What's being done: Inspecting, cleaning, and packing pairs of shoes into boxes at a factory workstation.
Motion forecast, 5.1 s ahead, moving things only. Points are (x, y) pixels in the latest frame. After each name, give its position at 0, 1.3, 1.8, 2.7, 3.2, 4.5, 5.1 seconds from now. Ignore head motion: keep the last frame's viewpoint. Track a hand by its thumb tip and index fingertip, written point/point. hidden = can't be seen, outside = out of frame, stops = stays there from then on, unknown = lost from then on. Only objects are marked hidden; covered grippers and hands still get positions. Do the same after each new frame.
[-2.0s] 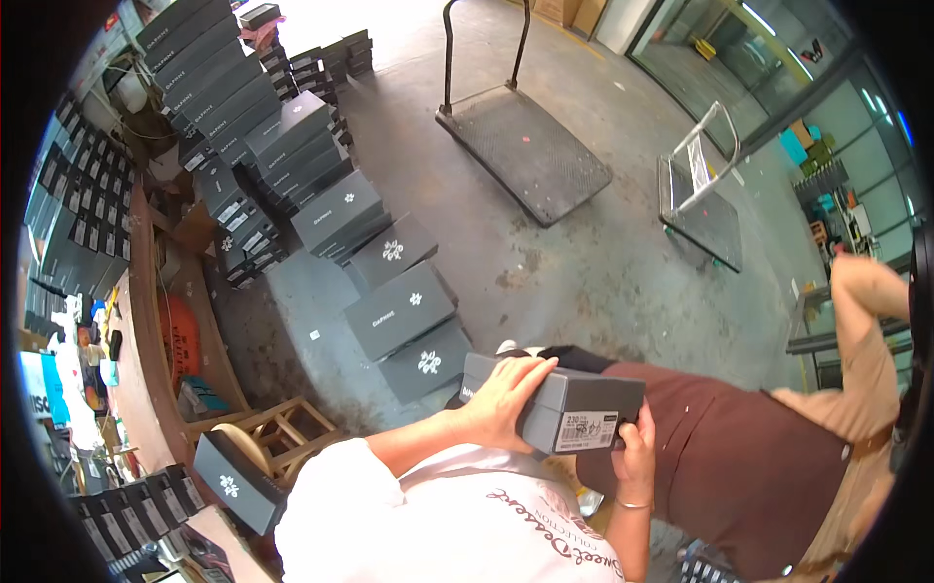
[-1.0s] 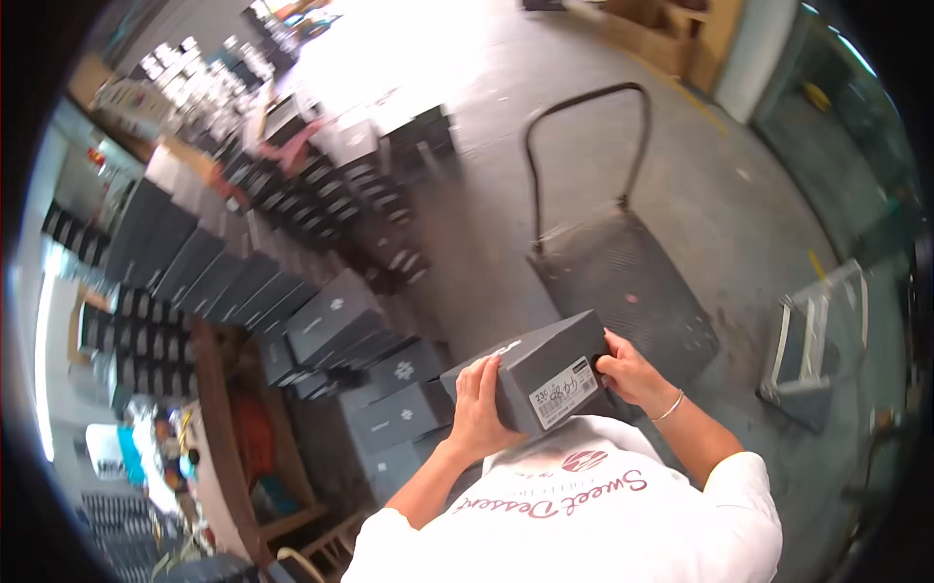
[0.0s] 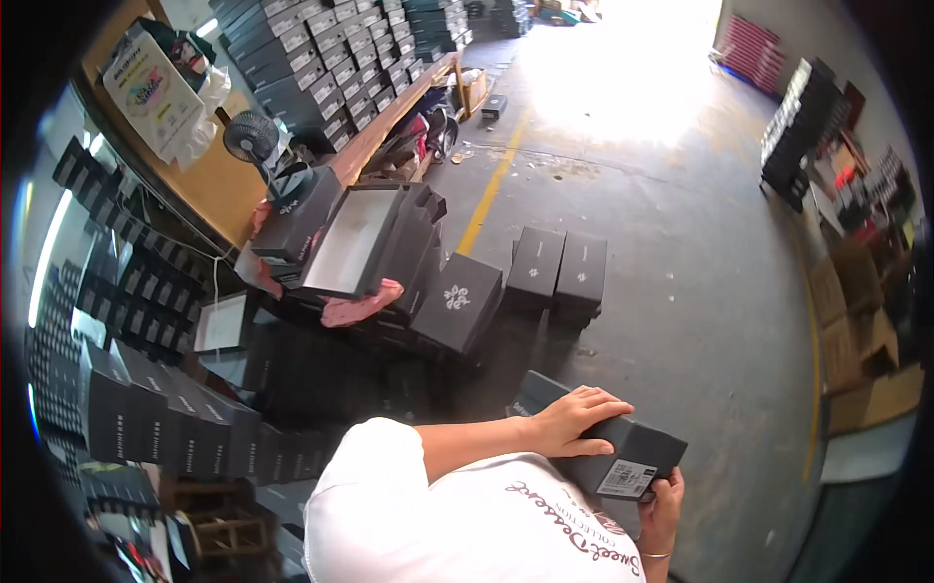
dark gray shoe box: (607, 437) (630, 140) (550, 121) (431, 157) (418, 169) (382, 117) (364, 120)
black hair dryer: hidden hidden hidden (248, 142) (229, 179) (298, 112) (306, 133)
white barcode label with handwriting: (626, 478) (652, 128) (559, 117) (444, 149) hidden (397, 107) (376, 113)
left hand: (611, 450)/(628, 407) (612, 119)/(613, 142) (525, 117)/(532, 129) (356, 166)/(362, 174) (276, 245)/(280, 255) (338, 127)/(313, 147) (332, 127)/(312, 139)
right hand: (653, 483)/(658, 455) (650, 112)/(634, 110) (537, 66)/(528, 71) (254, 144)/(249, 147) (242, 173)/(227, 167) (301, 111)/(291, 117) (298, 138)/(282, 135)

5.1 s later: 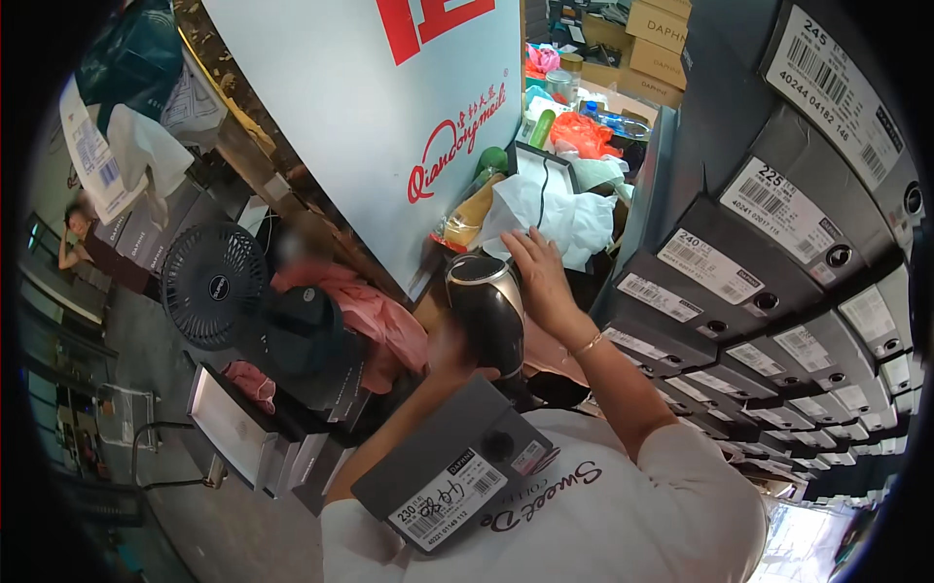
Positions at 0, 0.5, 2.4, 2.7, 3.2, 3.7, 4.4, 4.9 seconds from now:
dark gray shoe box: (452, 466) (420, 462) (454, 416) (456, 417) (452, 417) (456, 420) (462, 407) (453, 408)
black hair dryer: (486, 310) (545, 222) (515, 321) (517, 318) stops
white barcode label with handwriting: (448, 498) (427, 490) hidden (483, 415) stops
left hand: (497, 377)/(490, 322) (445, 373)/(454, 354) (436, 358)/(452, 365) (434, 357)/(452, 362) (427, 357)/(447, 363) (432, 361)/(445, 359) (444, 349)/(455, 350) (433, 347)/(455, 353)
right hand: (518, 276)/(508, 237) (540, 251)/(547, 230) (512, 292)/(510, 271) (517, 296)/(516, 273) (521, 295)/(519, 274) stops

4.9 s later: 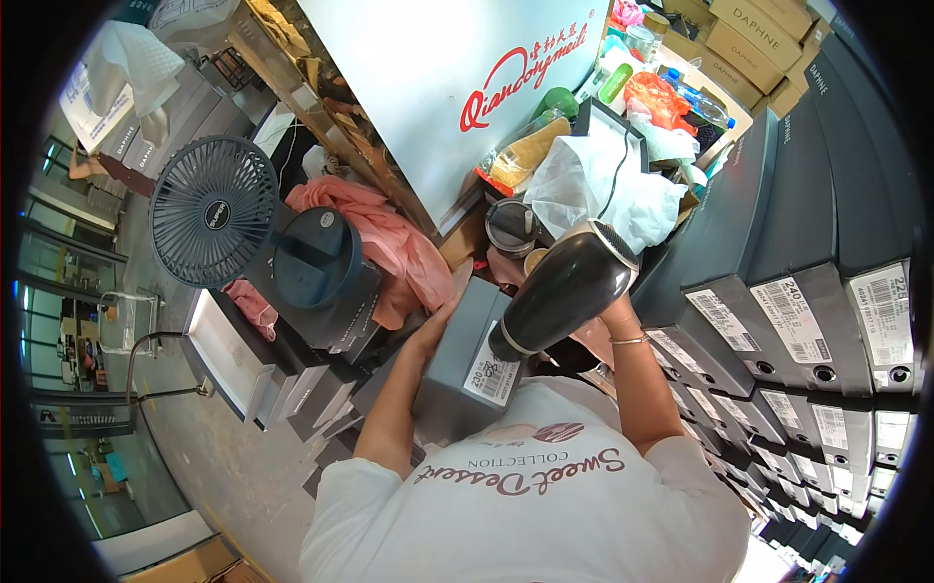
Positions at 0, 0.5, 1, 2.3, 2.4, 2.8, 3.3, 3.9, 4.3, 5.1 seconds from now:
dark gray shoe box: (467, 361) (470, 366) (472, 359) (474, 365) (473, 362) (469, 367) (468, 364) (457, 357) (459, 358) (435, 470)
black hair dryer: (566, 287) (562, 290) (566, 298) (566, 296) (568, 293) (559, 276) (546, 284) (527, 277) (531, 278) (623, 134)
white barcode label with handwriting: (492, 373) (495, 377) hidden hidden (506, 366) (493, 372) (496, 359) (477, 348) (479, 356) (464, 486)
left hand: (458, 294)/(479, 301) (458, 300)/(478, 304) (468, 291)/(480, 297) (471, 291)/(488, 299) (469, 293)/(488, 300) (454, 298)/(477, 303) (461, 293)/(483, 299) (453, 300)/(473, 308) (452, 305)/(472, 314) (392, 407)/(423, 404)
right hand: (572, 264)/(577, 241) (569, 267)/(573, 243) (569, 269)/(575, 245) (565, 273)/(568, 248) (568, 272)/(570, 247) (570, 257)/(572, 235) (564, 258)/(563, 235) (556, 266)/(563, 236) (559, 261)/(566, 229) (430, 395)/(426, 380)

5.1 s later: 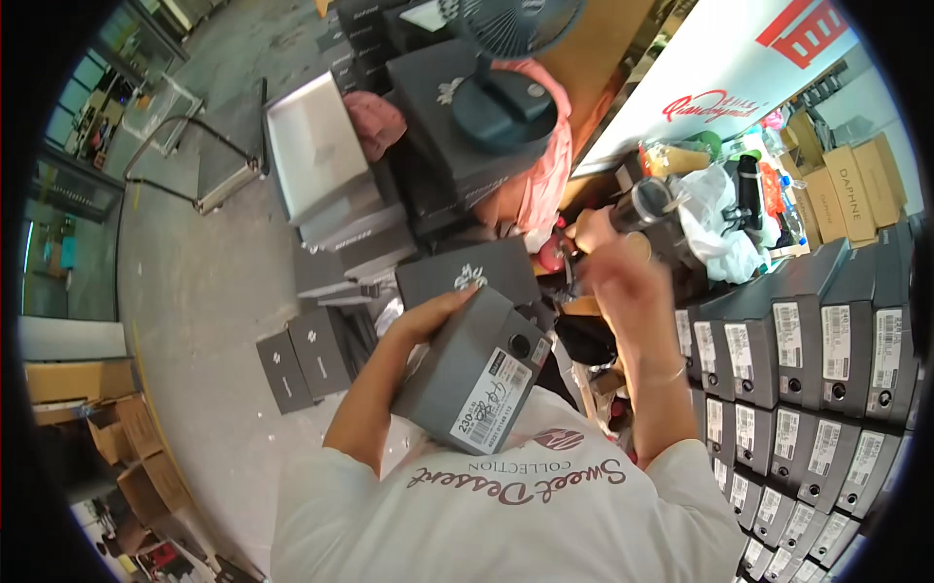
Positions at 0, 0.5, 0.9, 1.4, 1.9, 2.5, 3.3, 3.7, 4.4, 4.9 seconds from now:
dark gray shoe box: (470, 372) (453, 459) (411, 521) (341, 569) (290, 554) (210, 483) (181, 346) (160, 233) (231, 77) (241, 57)
white barcode label with handwriting: (492, 401) (500, 473) (448, 520) outside (275, 563) (158, 496) (252, 385) (227, 214) (307, 91) outside
left hand: (474, 283)/(491, 301) (419, 389)/(443, 394) (351, 485)/(382, 472) (282, 552)/(301, 532) (245, 540)/(263, 526) (178, 467)/(201, 463) (172, 315)/(186, 325) (167, 186)/(173, 202) (234, 57)/(244, 62) (242, 43)/(251, 47)
right hand: (603, 268)/(607, 254) (479, 477)/(476, 468) (405, 552)/(393, 547) outside (241, 562)/(233, 564) (154, 484)/(148, 482) (246, 386)/(260, 391) (223, 222)/(230, 219) (307, 93)/(303, 97) outside

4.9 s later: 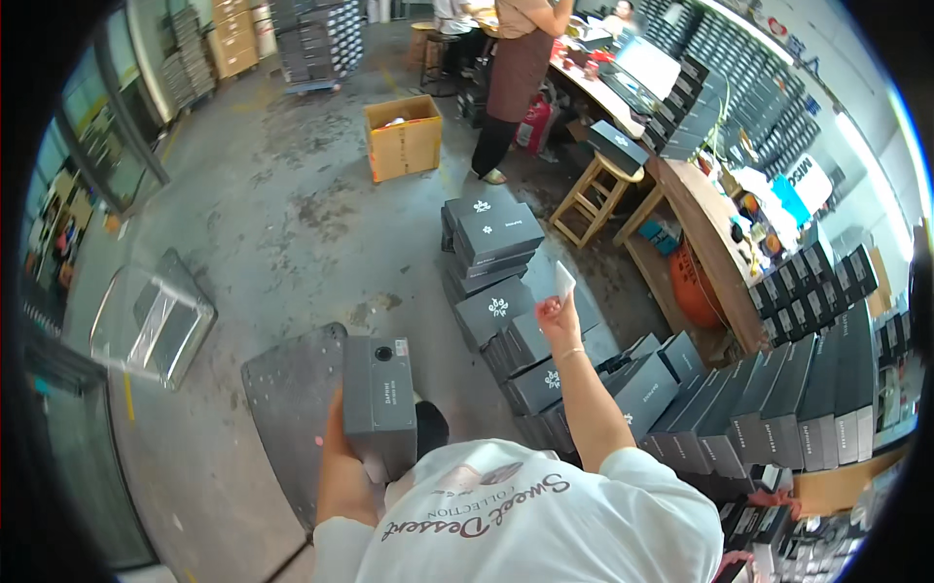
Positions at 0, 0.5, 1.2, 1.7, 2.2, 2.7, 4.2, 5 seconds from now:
dark gray shoe box: (379, 404) (356, 247) (399, 103) (471, 86) (556, 100) (647, 128) (737, 223) (738, 174)
white barcode label with handwriting: (563, 281) (511, 331) (476, 148) (455, 239) (516, 235) (578, 231) (705, 276) hidden
left hand: (365, 363)/(384, 369) (356, 234)/(369, 249) (411, 107)/(415, 121) (492, 110)/(489, 121) (573, 150)/(557, 157) (653, 190)/(642, 178) (725, 243)/(712, 242) (738, 215)/(726, 219)
right hand: (568, 289)/(555, 295) (509, 328)/(510, 333) (472, 151)/(479, 157) (456, 238)/(459, 246) (538, 188)/(542, 193) (573, 228)/(572, 230) (708, 285)/(713, 286) (732, 234)/(737, 231)

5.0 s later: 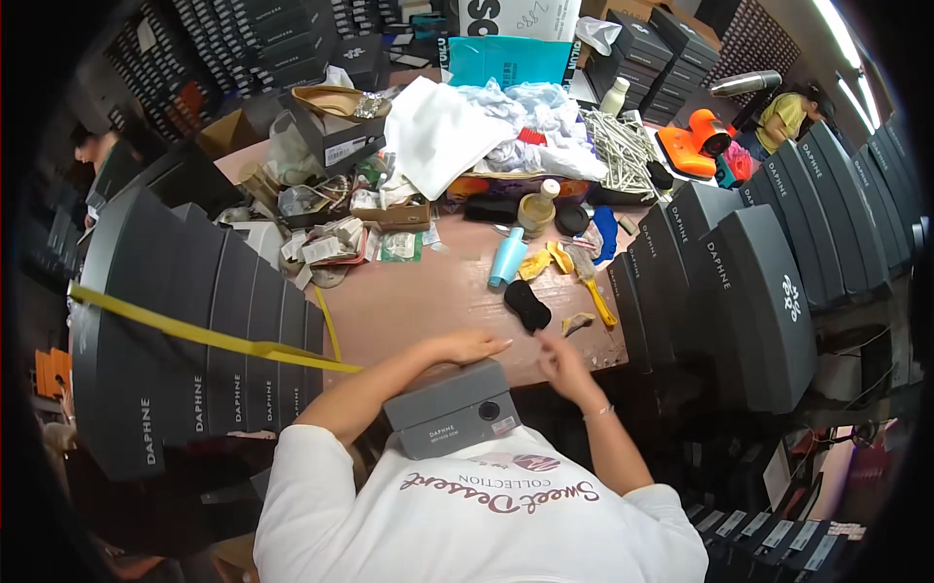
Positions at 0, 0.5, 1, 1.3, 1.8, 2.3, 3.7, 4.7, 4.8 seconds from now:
dark gray shoe box: (452, 410) (425, 348) stops
light blue backing sheet: (506, 258) (470, 231) (434, 243) (427, 246) (460, 258) (463, 246) (441, 270) (346, 324) (343, 384)
clean white barcode label: hidden hidden hidden hidden hidden hidden (432, 264) (430, 287) (387, 334)
left hand: (512, 345)/(494, 353) (434, 292)/(431, 295) (420, 255)/(427, 241) (420, 253)/(423, 245) (431, 274)/(442, 260) (409, 242)/(443, 238) (414, 260)/(414, 249) (323, 337)/(324, 305) (340, 397)/(325, 351)
right hand: (534, 369)/(531, 337) (488, 231)/(482, 233) (456, 269)/(439, 262) (455, 276)/(433, 261) (477, 234)/(460, 236) (465, 246)/(453, 249) (453, 243)/(451, 235) (458, 289)/(462, 255) (412, 335)/(411, 292)

